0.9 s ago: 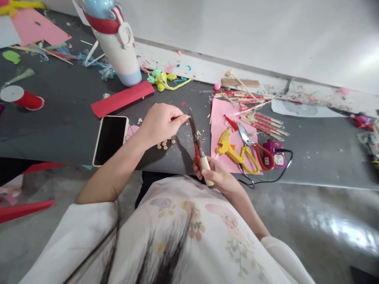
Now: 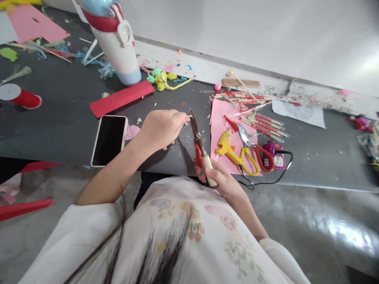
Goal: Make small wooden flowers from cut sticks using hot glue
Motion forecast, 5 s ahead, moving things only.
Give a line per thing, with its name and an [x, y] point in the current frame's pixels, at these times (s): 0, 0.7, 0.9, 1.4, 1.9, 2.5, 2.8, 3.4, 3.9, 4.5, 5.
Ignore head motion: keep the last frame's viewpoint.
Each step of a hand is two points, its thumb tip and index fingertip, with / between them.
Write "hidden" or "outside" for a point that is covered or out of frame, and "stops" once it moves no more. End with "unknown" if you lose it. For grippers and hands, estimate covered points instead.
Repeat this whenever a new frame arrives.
left hand: [188, 120]/[180, 125] [188, 120]/[180, 127] [187, 120]/[179, 127] [188, 121]/[183, 124] [187, 125]/[187, 122] [187, 122]/[182, 127] [188, 123]/[180, 129] [188, 119]/[173, 135] [188, 119]/[175, 135] [189, 121]/[182, 133] [188, 119]/[177, 134]
right hand: [205, 168]/[196, 163] [206, 168]/[196, 163] [204, 168]/[196, 163] [208, 176]/[194, 163] [212, 182]/[195, 165] [209, 179]/[196, 162] [209, 177]/[196, 164] [211, 176]/[195, 166] [208, 174]/[196, 164] [211, 179]/[196, 166] [213, 181]/[197, 167]

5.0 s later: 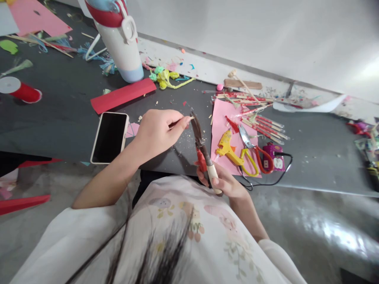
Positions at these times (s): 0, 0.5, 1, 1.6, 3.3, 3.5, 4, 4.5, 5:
left hand: [191, 118]/[179, 133] [189, 117]/[176, 132] [187, 117]/[181, 131] [186, 119]/[174, 133] [186, 120]/[177, 133] [186, 122]/[178, 135] [186, 127]/[176, 141] [189, 128]/[178, 141] [179, 126]/[178, 128]

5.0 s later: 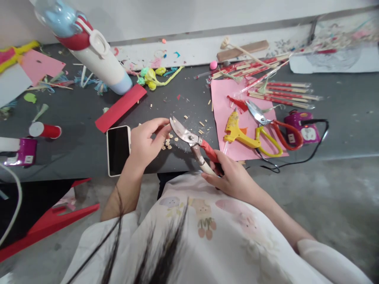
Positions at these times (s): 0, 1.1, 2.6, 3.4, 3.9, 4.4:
red and cream handled pruning shears: [197, 143] [198, 149] [195, 143] [194, 149] [192, 152] [190, 150]
thin wooden stick: hidden [177, 120] hidden [164, 140] [165, 135] [165, 130]
left hand: [170, 126]/[171, 127] [177, 121]/[179, 132] [170, 130]/[171, 137] [164, 143]/[161, 155] [169, 137]/[168, 147] [178, 132]/[168, 128]
right hand: [202, 174]/[209, 165] [221, 169]/[202, 168] [204, 169]/[200, 155] [219, 160]/[211, 154] [201, 184]/[198, 163] [202, 180]/[192, 169]

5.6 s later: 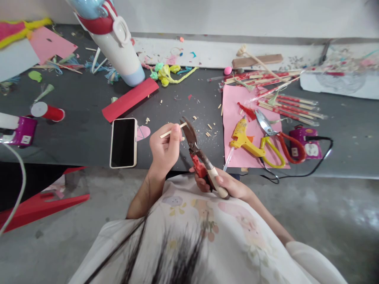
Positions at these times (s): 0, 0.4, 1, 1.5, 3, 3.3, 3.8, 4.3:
red and cream handled pruning shears: [197, 154] [197, 153] [201, 146] [204, 147] [209, 146] stops
thin wooden stick: [173, 131] [172, 131] [173, 127] [181, 132] [194, 120] [194, 123] [194, 128] [196, 127]
left hand: [178, 126]/[178, 145] [178, 125]/[177, 144] [182, 127]/[182, 137] [181, 132]/[179, 143] [192, 115]/[184, 133] [196, 116]/[183, 133] [193, 130]/[189, 143] [196, 125]/[188, 139]
right hand: [218, 177]/[195, 174] [210, 173]/[195, 168] [207, 172]/[201, 160] [207, 179]/[210, 159] [211, 170]/[207, 161] [214, 172]/[210, 163] [225, 179]/[214, 168] [228, 176]/[211, 172]

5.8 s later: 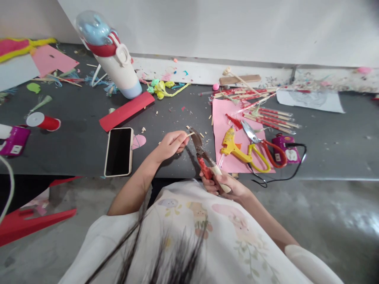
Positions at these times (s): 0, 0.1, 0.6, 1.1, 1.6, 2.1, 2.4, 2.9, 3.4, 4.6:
red and cream handled pruning shears: [202, 155] [202, 156] [204, 153] [215, 145] [214, 141] [212, 137] [211, 137] [209, 136] [208, 140] [203, 127]
thin wooden stick: [189, 136] [189, 136] [192, 133] [188, 127] [175, 123] [172, 120] stops
left hand: [189, 134]/[184, 146] [188, 134]/[184, 145] [192, 134]/[188, 144] [188, 129]/[184, 134] [176, 125]/[175, 122] [212, 155]/[209, 159] [215, 157]/[207, 157] [208, 157]/[202, 156] [192, 141]/[199, 127] [208, 152]/[204, 153]
right hand: [218, 177]/[203, 177] [220, 176]/[202, 177] [217, 171]/[203, 173] [220, 165]/[212, 164] [213, 169]/[225, 162] [211, 164]/[223, 152] [207, 164]/[222, 148] [219, 161]/[223, 149] [226, 159]/[224, 153] [215, 148]/[213, 141]

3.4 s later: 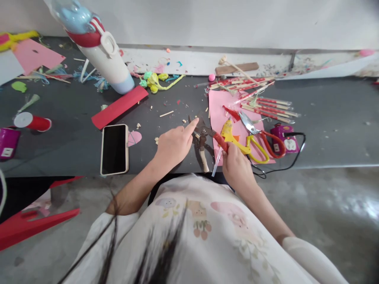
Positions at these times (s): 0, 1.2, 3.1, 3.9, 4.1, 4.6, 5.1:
red and cream handled pruning shears: [204, 133] [199, 120] hidden [93, 108] stops
small cut wood piece: hidden hidden hidden [184, 122] [185, 120] [193, 122] [193, 130]
left hand: [188, 134]/[195, 120] [205, 146]/[201, 146] unknown
right hand: [223, 151]/[222, 145] [212, 141]/[211, 134] [209, 117]/[199, 118] [215, 132]/[210, 131] [214, 133]/[209, 131] [204, 132]/[201, 127] [191, 132]/[193, 135]

